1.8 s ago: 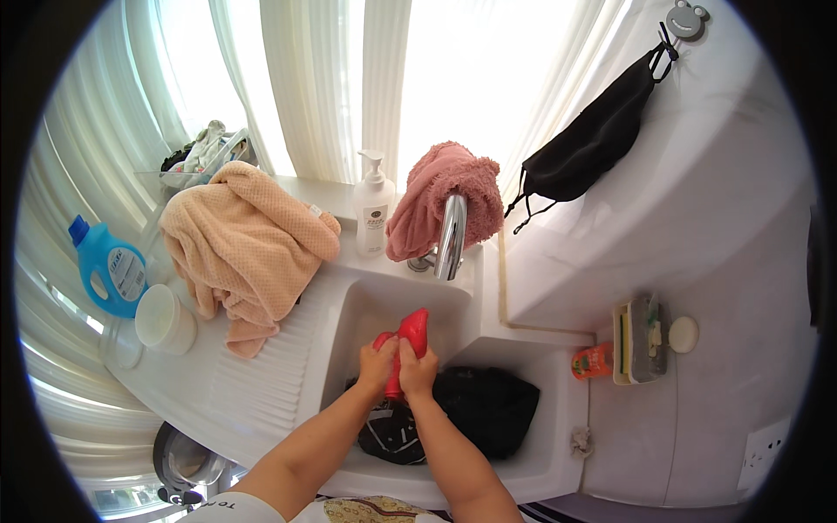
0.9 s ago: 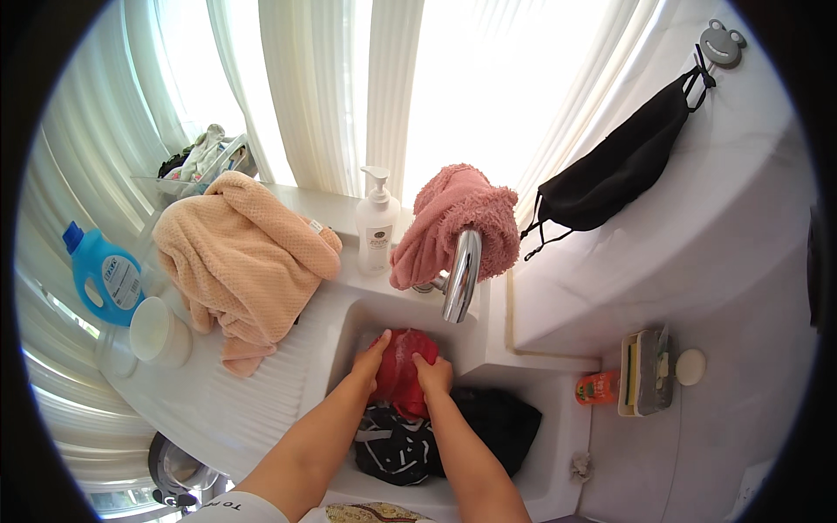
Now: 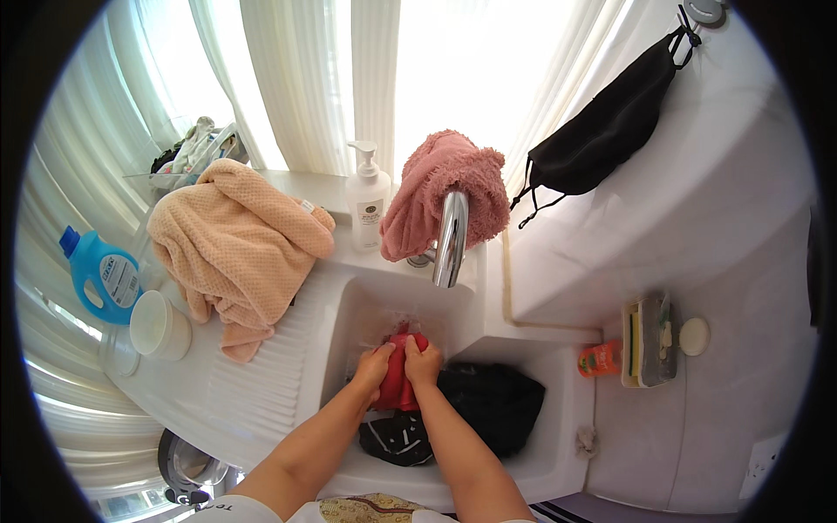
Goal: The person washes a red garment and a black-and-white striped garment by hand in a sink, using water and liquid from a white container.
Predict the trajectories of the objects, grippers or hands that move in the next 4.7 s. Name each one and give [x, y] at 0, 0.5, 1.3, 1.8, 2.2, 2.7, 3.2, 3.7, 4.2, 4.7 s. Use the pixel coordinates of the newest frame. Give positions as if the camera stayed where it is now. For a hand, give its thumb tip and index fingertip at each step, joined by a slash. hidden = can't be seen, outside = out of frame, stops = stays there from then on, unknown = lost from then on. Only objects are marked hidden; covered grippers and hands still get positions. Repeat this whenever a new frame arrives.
red garment: [396, 371] [400, 355] [392, 370] [397, 336] [392, 338] [373, 359] [392, 354] [402, 347] [395, 353] [386, 343]
left hand: [388, 339]/[396, 346] [384, 339]/[374, 329] [377, 328]/[393, 340] [389, 344]/[376, 327] [361, 312]/[371, 316] [374, 329]/[396, 338] [370, 324]/[364, 329] [390, 348]/[381, 322] [373, 326]/[391, 330] [350, 321]/[374, 320]
right hand: [409, 337]/[415, 344] [405, 336]/[417, 331] [383, 343]/[394, 349] [407, 349]/[420, 332] [396, 344]/[415, 322] [354, 374]/[374, 347] [404, 329]/[421, 326] [416, 347]/[427, 331] [410, 351]/[417, 319] [416, 358]/[428, 340]

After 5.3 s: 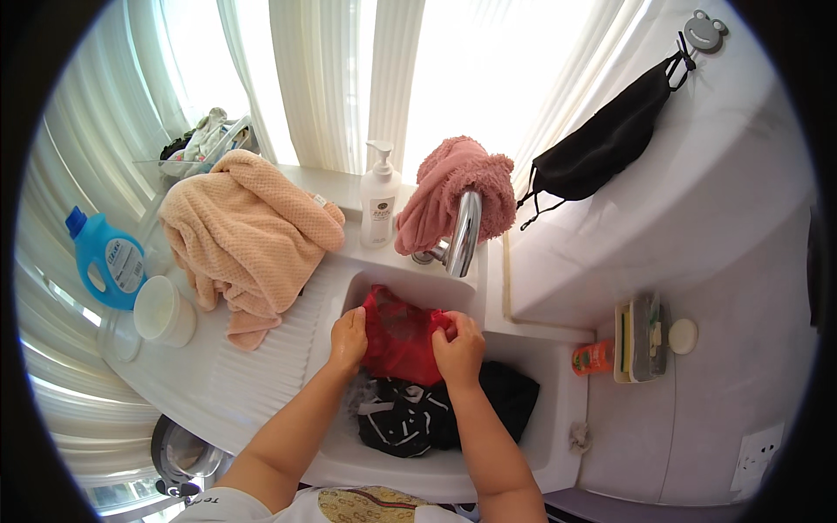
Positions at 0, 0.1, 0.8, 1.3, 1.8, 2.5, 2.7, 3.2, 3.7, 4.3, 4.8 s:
red garment: [400, 339] [403, 336] [399, 336] [384, 333] [384, 339] [398, 330] [396, 336] [392, 347] [400, 331] [408, 350] [398, 345]
left hand: [361, 310]/[366, 314] [373, 318]/[371, 317] [376, 329]/[369, 323] [363, 317]/[372, 319] [365, 320]/[381, 333] [394, 327]/[370, 305] [379, 307]/[381, 313] [383, 328]/[394, 335] [393, 338]/[371, 317] [382, 323]/[401, 330] [381, 315]/[369, 313]
right hand: [438, 330]/[443, 321] [414, 342]/[422, 330] [413, 343]/[433, 331] [377, 343]/[388, 334] [381, 335]/[387, 344] [406, 330]/[414, 327] [406, 329]/[411, 323] [397, 328]/[406, 334] [398, 344]/[414, 329] [405, 330]/[407, 337] [418, 327]/[428, 331]

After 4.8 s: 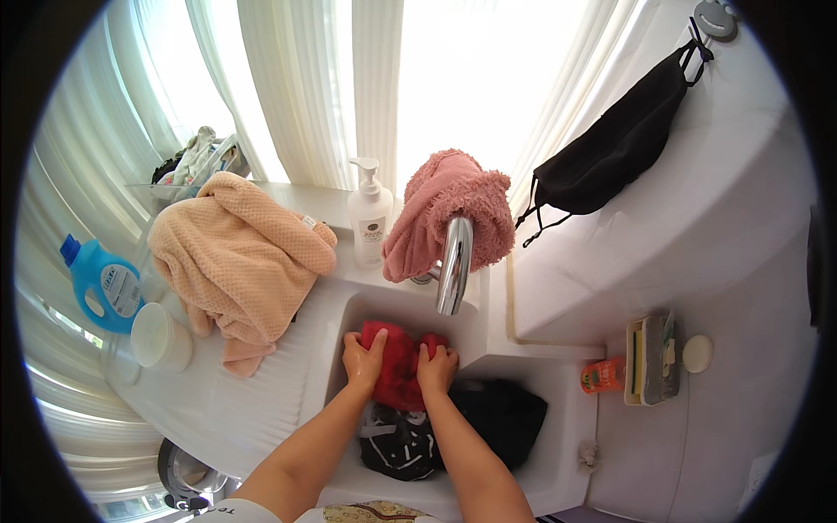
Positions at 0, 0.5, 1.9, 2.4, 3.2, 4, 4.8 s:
left hand: [380, 336]/[368, 333] [386, 333]/[376, 330] [389, 346]/[374, 335] [384, 347]/[402, 354] [389, 353]/[376, 343] [392, 339]/[406, 345] [371, 326]/[385, 331]
right hand: [419, 346]/[430, 349] [410, 337]/[414, 339] [410, 355]/[421, 335] [400, 354]/[405, 346] [408, 355]/[431, 351] [397, 347]/[407, 352] [414, 332]/[404, 340]

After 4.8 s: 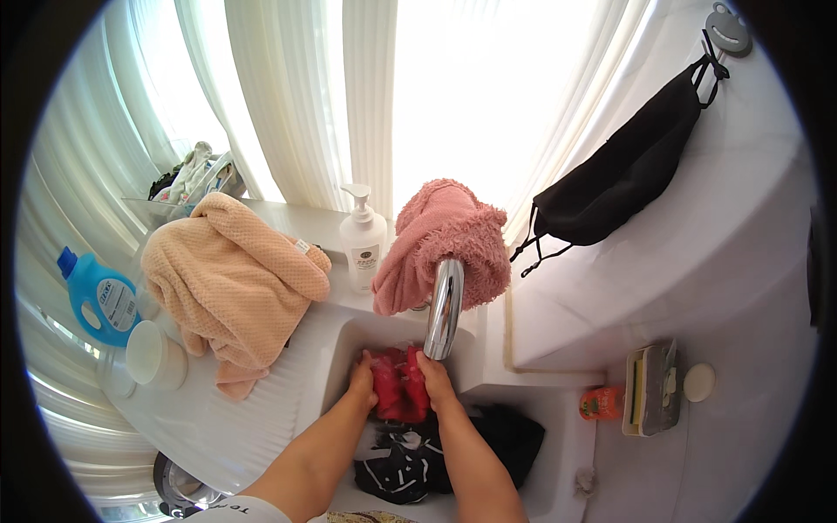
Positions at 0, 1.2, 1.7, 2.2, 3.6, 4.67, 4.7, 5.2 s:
left hand: [369, 347]/[385, 352] [390, 364]/[380, 352] [384, 350]/[411, 361] [370, 349]/[370, 356] [378, 350]/[381, 359] [392, 354]/[404, 364] [393, 355]/[404, 366] [393, 365]/[370, 349]
right hand: [413, 354]/[403, 362] [399, 371]/[415, 364] [381, 388]/[394, 387] [430, 356]/[435, 362] [425, 357]/[435, 362] [401, 369]/[413, 364] [402, 369]/[413, 366] [404, 373]/[425, 357]

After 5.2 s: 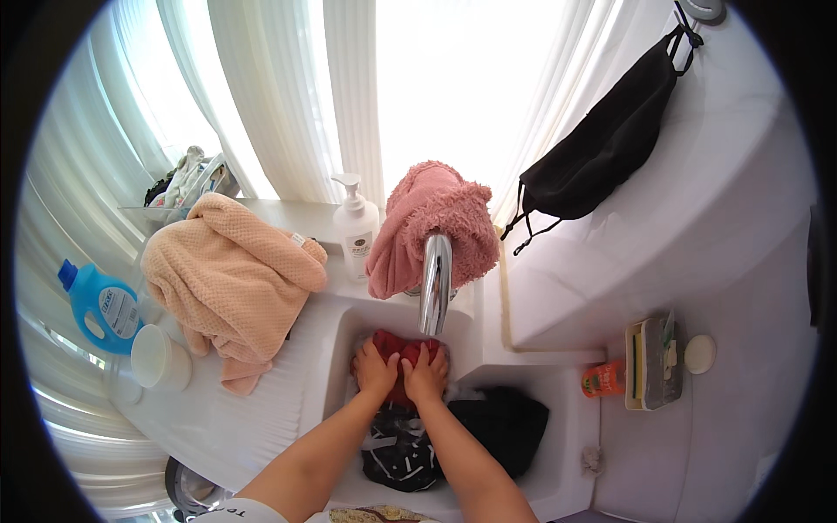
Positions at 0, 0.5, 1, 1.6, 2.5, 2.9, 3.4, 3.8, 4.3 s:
red garment: [402, 360] [405, 368] [392, 382] [398, 362] [405, 400] [387, 405] [377, 412] [384, 400] [389, 395]
left hand: [394, 354]/[371, 339] [379, 341]/[379, 337] [381, 352]/[396, 356] [390, 372]/[380, 352] [389, 391]/[400, 379] [362, 376]/[371, 369] [359, 385]/[380, 375] [373, 378]/[379, 372] [381, 376]/[388, 378]
right hand: [406, 361]/[426, 344] [432, 340]/[431, 337] [395, 351]/[405, 348] [400, 370]/[417, 349] [459, 363]/[441, 343] [424, 399]/[398, 388] [370, 413]/[380, 384] [397, 389]/[402, 380] [404, 388]/[404, 380]

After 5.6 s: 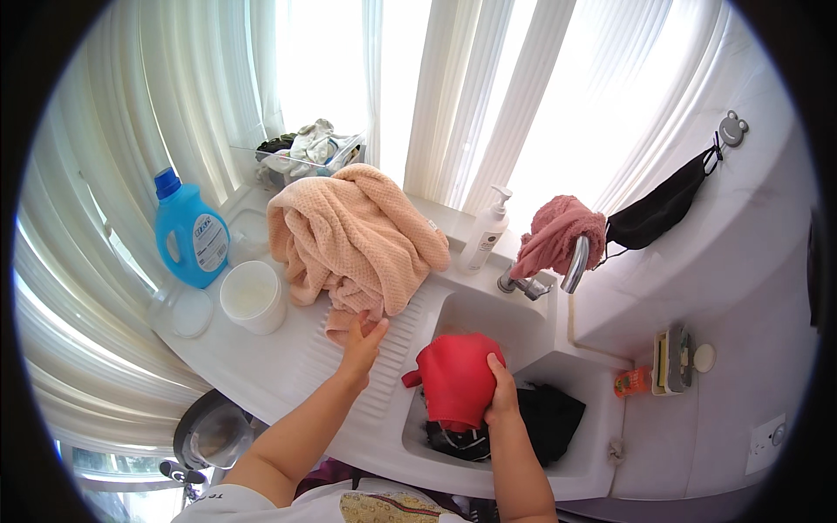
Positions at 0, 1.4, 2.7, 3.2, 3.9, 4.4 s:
red garment: [458, 378] [363, 315] stops
black-and-white striped garment: [458, 439] [459, 417] [458, 375] [470, 381] [462, 372] [456, 378]
peach towel: [356, 241] [341, 217] stops
left hand: [388, 323]/[374, 316] [459, 396]/[461, 385] [463, 349]/[438, 345] [469, 343]/[482, 349] [466, 360]/[462, 336] [433, 334]/[435, 340]
right hand: [492, 355]/[478, 349] [453, 425]/[456, 408] [452, 378]/[473, 346] [492, 370]/[471, 381] [467, 367]/[476, 349] [468, 353]/[476, 354]

